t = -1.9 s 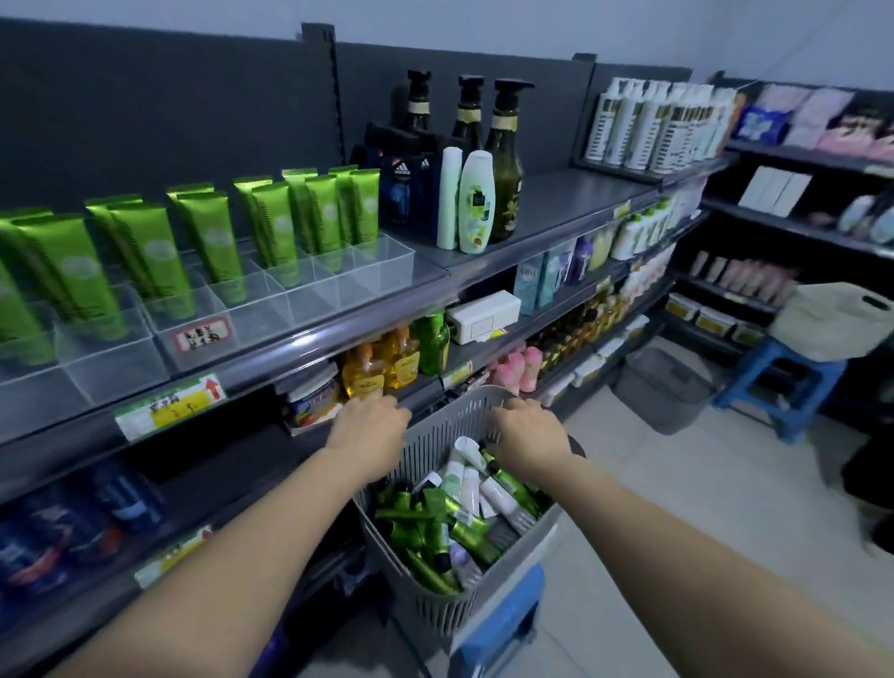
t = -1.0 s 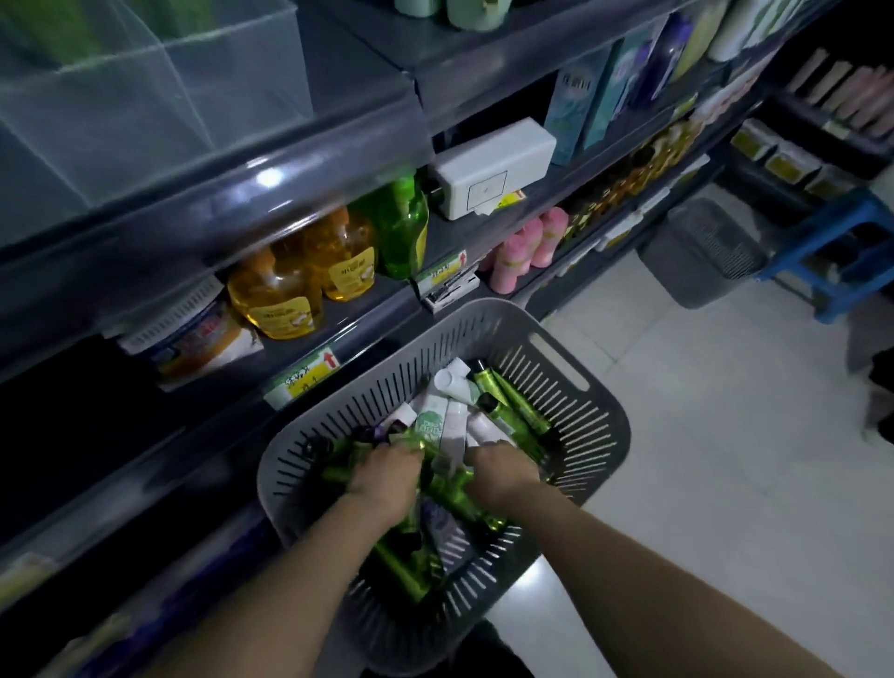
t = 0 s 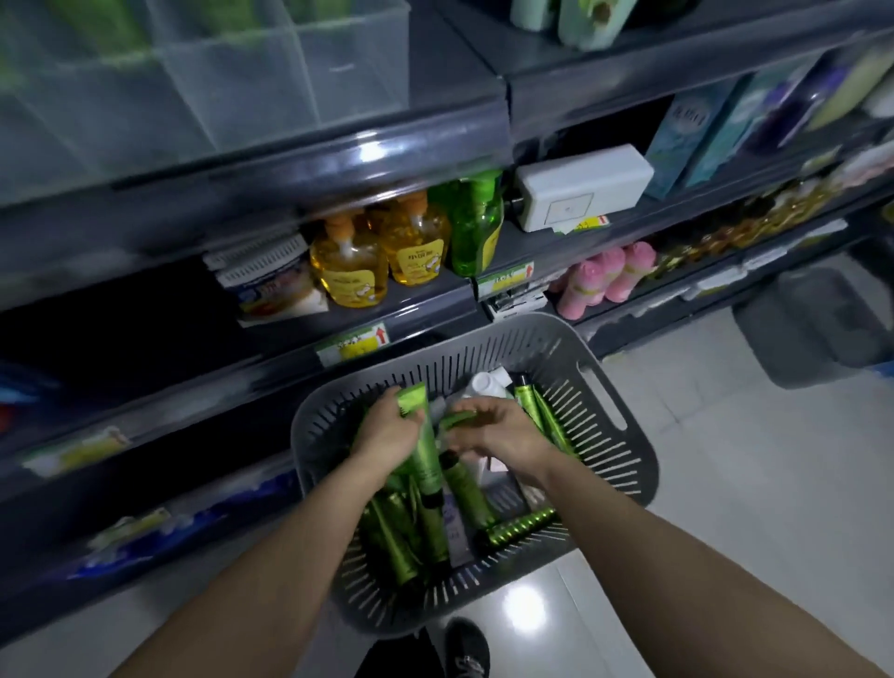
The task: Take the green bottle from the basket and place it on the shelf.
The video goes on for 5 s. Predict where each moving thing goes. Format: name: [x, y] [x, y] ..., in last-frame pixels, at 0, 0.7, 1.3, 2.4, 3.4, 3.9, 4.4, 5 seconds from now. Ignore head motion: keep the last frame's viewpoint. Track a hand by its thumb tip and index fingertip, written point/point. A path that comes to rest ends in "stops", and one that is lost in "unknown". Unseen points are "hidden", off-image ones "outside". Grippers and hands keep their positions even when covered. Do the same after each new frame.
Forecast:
green tube with black cap: [422, 445] outside hidden hidden outside outside outside outside
green tube with black cap: [458, 421] [124, 461] outside hidden outside outside outside outside
left hand: [419, 403]/[405, 383] outside unknown
right hand: [450, 440]/[446, 421] [55, 420]/[35, 408] unknown

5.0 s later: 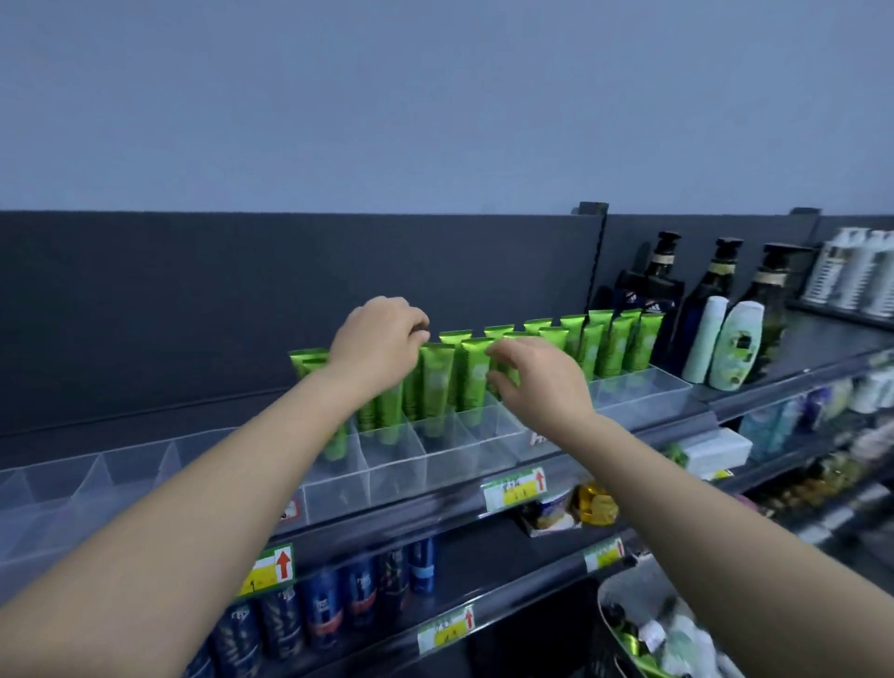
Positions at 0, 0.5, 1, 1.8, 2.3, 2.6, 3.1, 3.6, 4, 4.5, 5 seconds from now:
green tube with black cap: hidden hidden hidden hidden outside outside [678, 565] [665, 564] [598, 565] [421, 509] [316, 376]
green tube with black cap: hidden hidden hidden outside outside outside [723, 631] [696, 570] [619, 570] [468, 538] [368, 431]
left hand: [424, 326]/[425, 323] [632, 449]/[622, 431] [711, 576]/[701, 557] [661, 656]/[662, 643] outside/[653, 674] outside/[659, 660] [688, 567]/[665, 564] [634, 527]/[613, 529] [540, 511]/[541, 505] [386, 452]/[368, 458] [279, 339]/[272, 328]
right hand: [490, 368]/[489, 349] [713, 491]/[709, 460] [830, 614]/[823, 587] outside outside outside [718, 623]/[719, 611] [680, 533]/[678, 532] [592, 528]/[610, 518] [447, 482]/[464, 473] [356, 381]/[378, 374]

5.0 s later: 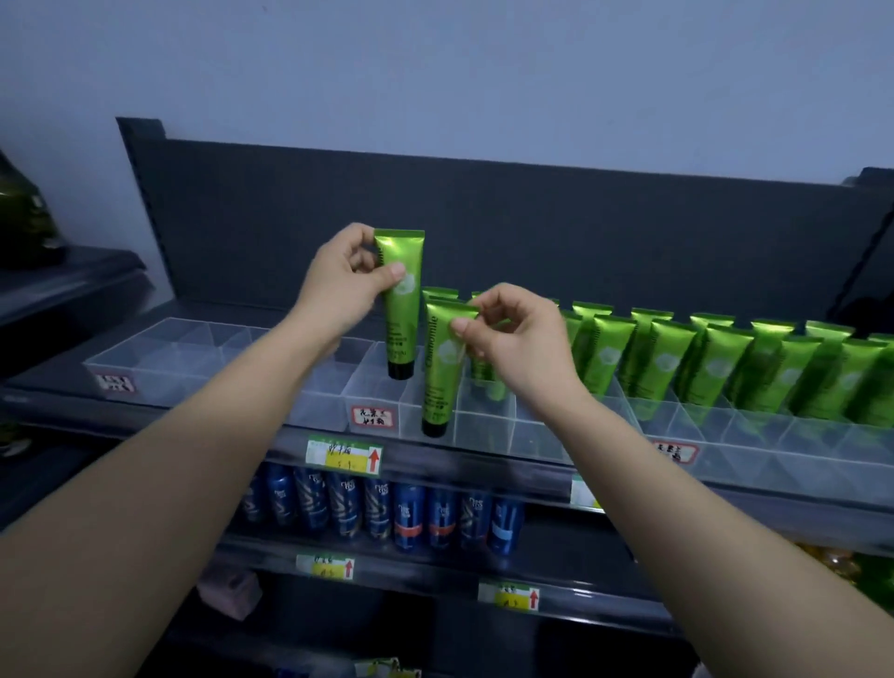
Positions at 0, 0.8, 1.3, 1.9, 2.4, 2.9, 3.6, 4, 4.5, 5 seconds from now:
green tube with black cap: [401, 301] [384, 313] stops
green tube with black cap: [444, 368] [396, 310] [387, 320] [392, 335] stops
left hand: [401, 267]/[392, 254] [387, 290]/[384, 280] [383, 301]/[383, 292] [385, 286]/[382, 292] [400, 264]/[403, 264] [555, 323]/[558, 304] outside/[856, 670] outside outside outside
right hand: [452, 320]/[470, 318] [406, 275]/[411, 269] [402, 288]/[403, 284] [407, 300]/[408, 297] [415, 290]/[417, 275] [620, 380]/[638, 356] outside outside outside outside

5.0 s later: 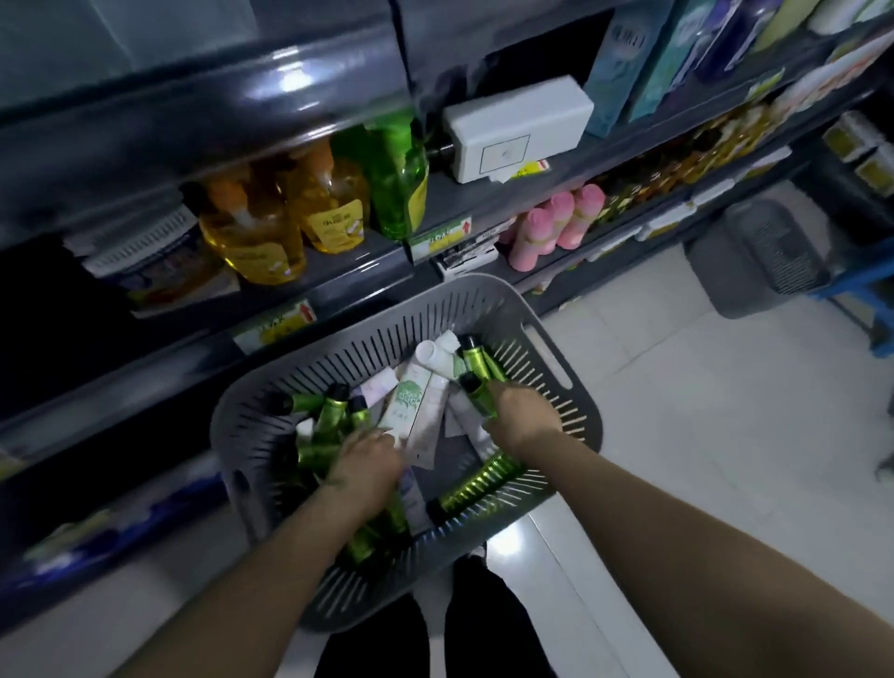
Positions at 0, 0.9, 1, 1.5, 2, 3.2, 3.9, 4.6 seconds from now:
green tube with black cap: hidden [387, 471] [376, 456] [288, 447] outside hidden hidden hidden
green tube with black cap: [481, 396] [470, 411] [449, 415] [367, 410] [52, 530] hidden hidden hidden
left hand: [382, 465]/[395, 449] [369, 465]/[358, 472] [359, 450]/[348, 458] [260, 420]/[257, 408] outside unknown
right hand: [491, 419]/[492, 393] [454, 405]/[456, 391] [447, 400]/[445, 392] [387, 407]/[372, 402] [39, 553]/outside unknown

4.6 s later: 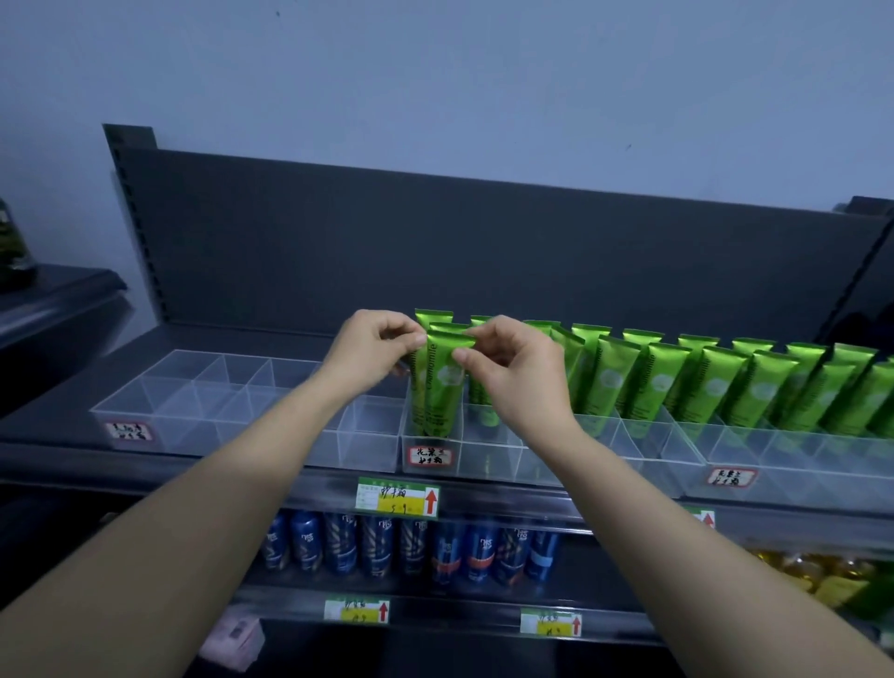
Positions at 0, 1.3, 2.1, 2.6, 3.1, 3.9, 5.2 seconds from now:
left hand: [417, 339]/[426, 341] [571, 368]/[561, 354] outside/[866, 675] outside outside outside [834, 638]/[851, 651]
right hand: [454, 352]/[465, 341] [606, 420]/[612, 394] outside outside outside outside outside

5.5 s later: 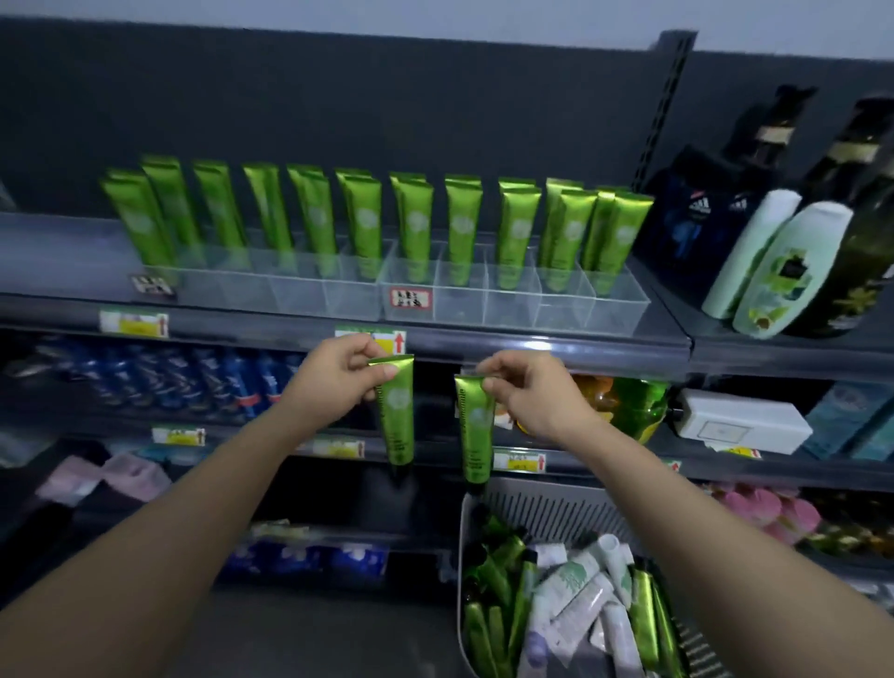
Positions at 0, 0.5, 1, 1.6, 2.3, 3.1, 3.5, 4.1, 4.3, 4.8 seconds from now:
green tube with black cap: [397, 412] [190, 318] [98, 217] [128, 182] [135, 203] [134, 207] [135, 206] [143, 199] stops
green tube with black cap: [475, 431] [276, 356] [190, 281] [155, 227] [126, 194] [161, 214] [170, 229] [174, 223] stops
left hand: [391, 370]/[380, 370] [228, 271]/[216, 273] [150, 175]/[130, 163] [159, 149]/[147, 143] [191, 189]/[167, 180] [185, 181]/[177, 179] [188, 180]/[183, 180] [221, 147]/[234, 154] [291, 196]/[302, 185] [450, 343]/[460, 326]
right hand: [483, 384]/[473, 380] [306, 301]/[295, 304] [226, 230]/[210, 227] [192, 181]/[174, 176] [174, 151]/[147, 143] [196, 185]/[178, 177] [199, 195]/[185, 190] [262, 204]/[265, 186] [343, 242]/[361, 222] [536, 410]/[561, 378]

